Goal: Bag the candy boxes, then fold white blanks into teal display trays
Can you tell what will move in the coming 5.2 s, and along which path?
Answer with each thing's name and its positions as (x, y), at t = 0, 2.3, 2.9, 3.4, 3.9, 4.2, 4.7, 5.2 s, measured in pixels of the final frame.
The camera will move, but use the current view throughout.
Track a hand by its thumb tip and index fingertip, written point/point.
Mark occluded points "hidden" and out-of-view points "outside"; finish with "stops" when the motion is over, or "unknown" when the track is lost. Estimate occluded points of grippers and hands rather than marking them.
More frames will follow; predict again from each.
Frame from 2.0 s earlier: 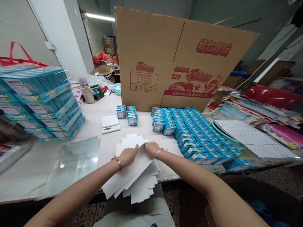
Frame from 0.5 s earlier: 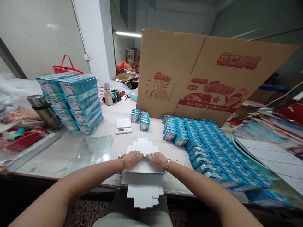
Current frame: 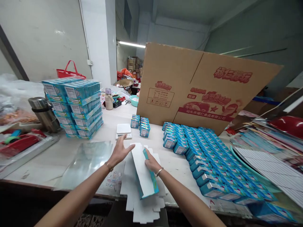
teal and white cardboard display tray: (143, 172) (143, 193) (140, 180) (140, 182) (185, 132) (212, 137) stops
left hand: (135, 147)/(131, 137) (145, 168)/(144, 157) (133, 171)/(139, 162) (126, 173)/(129, 175) (123, 152)/(117, 145) (131, 165)/(123, 158) (134, 152)/(125, 144) (130, 148)/(133, 143)
right hand: (146, 161)/(143, 148) (147, 167)/(146, 164) (150, 163)/(150, 163) (145, 169)/(145, 169) (189, 138)/(194, 133) (155, 159)/(161, 153) (160, 154)/(159, 148) (162, 153)/(159, 149)

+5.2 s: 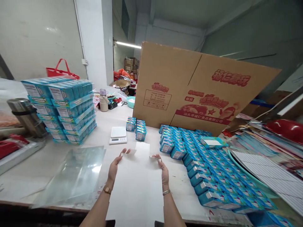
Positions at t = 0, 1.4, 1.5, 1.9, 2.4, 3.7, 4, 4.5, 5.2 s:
teal and white cardboard display tray: (137, 190) (130, 201) (128, 196) (135, 191) (136, 188) (135, 180) (139, 193) (136, 199) (134, 187)
left hand: (123, 156)/(128, 149) (137, 168)/(138, 164) (134, 174)/(137, 170) (133, 178)/(139, 167) (124, 176)/(127, 180) (126, 167)/(119, 151) (132, 168)/(134, 161) (132, 163)/(134, 159) (131, 177)/(137, 168)
right hand: (158, 160)/(155, 155) (147, 167)/(145, 164) (151, 170)/(150, 167) (150, 165)/(149, 164) (145, 174)/(144, 172) (138, 165)/(139, 151) (142, 159)/(140, 161) (142, 164)/(138, 165) (150, 177)/(151, 178)

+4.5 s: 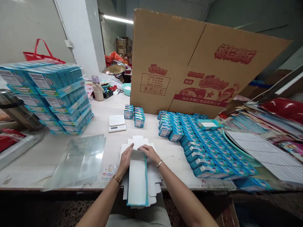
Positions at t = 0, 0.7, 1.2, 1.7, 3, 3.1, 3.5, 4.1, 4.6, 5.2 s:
teal and white cardboard display tray: (138, 178) (135, 168) (135, 168) hidden hidden hidden hidden hidden hidden hidden
teal and white cardboard display tray: hidden hidden hidden (139, 176) (139, 174) (141, 177) (139, 179) (139, 182) (138, 184) (133, 184)
left hand: (132, 148)/(134, 144) (132, 160)/(137, 153) (127, 162)/(128, 162) (120, 148)/(117, 136) (124, 142)/(131, 136) (132, 143)/(135, 141) (131, 142)/(130, 138) (130, 140)/(134, 139) (132, 141)/(135, 140) (137, 144)/(138, 141)
right hand: (141, 148)/(138, 150) (150, 159)/(151, 160) (144, 159)/(142, 157) unknown

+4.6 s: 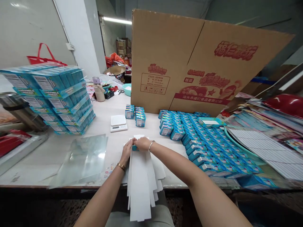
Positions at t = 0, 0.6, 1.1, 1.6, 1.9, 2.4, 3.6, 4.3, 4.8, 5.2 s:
teal and white cardboard display tray: (140, 182) (135, 181) (143, 172) (142, 169) (143, 168) (141, 169) (145, 164) (145, 177) (144, 178) (142, 180)
left hand: (133, 140)/(136, 138) (138, 143)/(139, 140) (141, 163)/(145, 157) (136, 160)/(144, 149) (136, 158)/(144, 148) (145, 164)/(145, 151) (135, 146)/(137, 143) (141, 152)/(139, 146) (138, 150)/(138, 146) (140, 150)/(139, 146)
right hand: (137, 149)/(136, 146) (142, 147)/(141, 147) (151, 145)/(150, 144) (149, 151)/(149, 154) (150, 155)/(149, 153) (152, 157)/(150, 153) (141, 153)/(135, 145) (146, 144)/(146, 148) (145, 149)/(144, 150) (143, 154)/(141, 153)

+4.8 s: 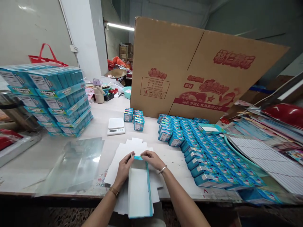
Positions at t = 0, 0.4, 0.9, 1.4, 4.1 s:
teal and white cardboard display tray: (140, 188) (137, 190) (132, 183) (134, 184) (199, 124)
left hand: (134, 157)/(135, 152) (136, 156)/(136, 152) (130, 169)/(139, 159) (140, 173)/(137, 164) (124, 163)/(115, 156)
right hand: (142, 156)/(140, 156) (139, 161)/(138, 159) (151, 166)/(150, 163) (140, 169)/(138, 162) (146, 157)/(155, 148)

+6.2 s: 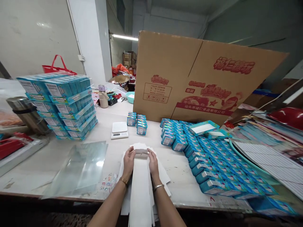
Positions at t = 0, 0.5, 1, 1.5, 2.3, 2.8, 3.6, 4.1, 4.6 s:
teal and white cardboard display tray: (141, 188) (140, 195) (141, 195) (142, 196) (144, 196) (143, 198) (130, 191) (140, 187) (133, 185)
left hand: (135, 151)/(135, 147) (135, 151)/(138, 149) (135, 151)/(137, 149) (136, 150)/(139, 150) (136, 151)/(138, 151) (137, 152)/(140, 151) (141, 158)/(141, 153) (133, 176)/(140, 170) (125, 176)/(128, 177)
right hand: (150, 153)/(149, 149) (143, 158)/(141, 153) (141, 160)/(140, 155) (143, 154)/(142, 155) (139, 161)/(141, 156) (140, 158)/(139, 155) (147, 163)/(146, 160) (144, 173)/(142, 171) (145, 171)/(145, 170)

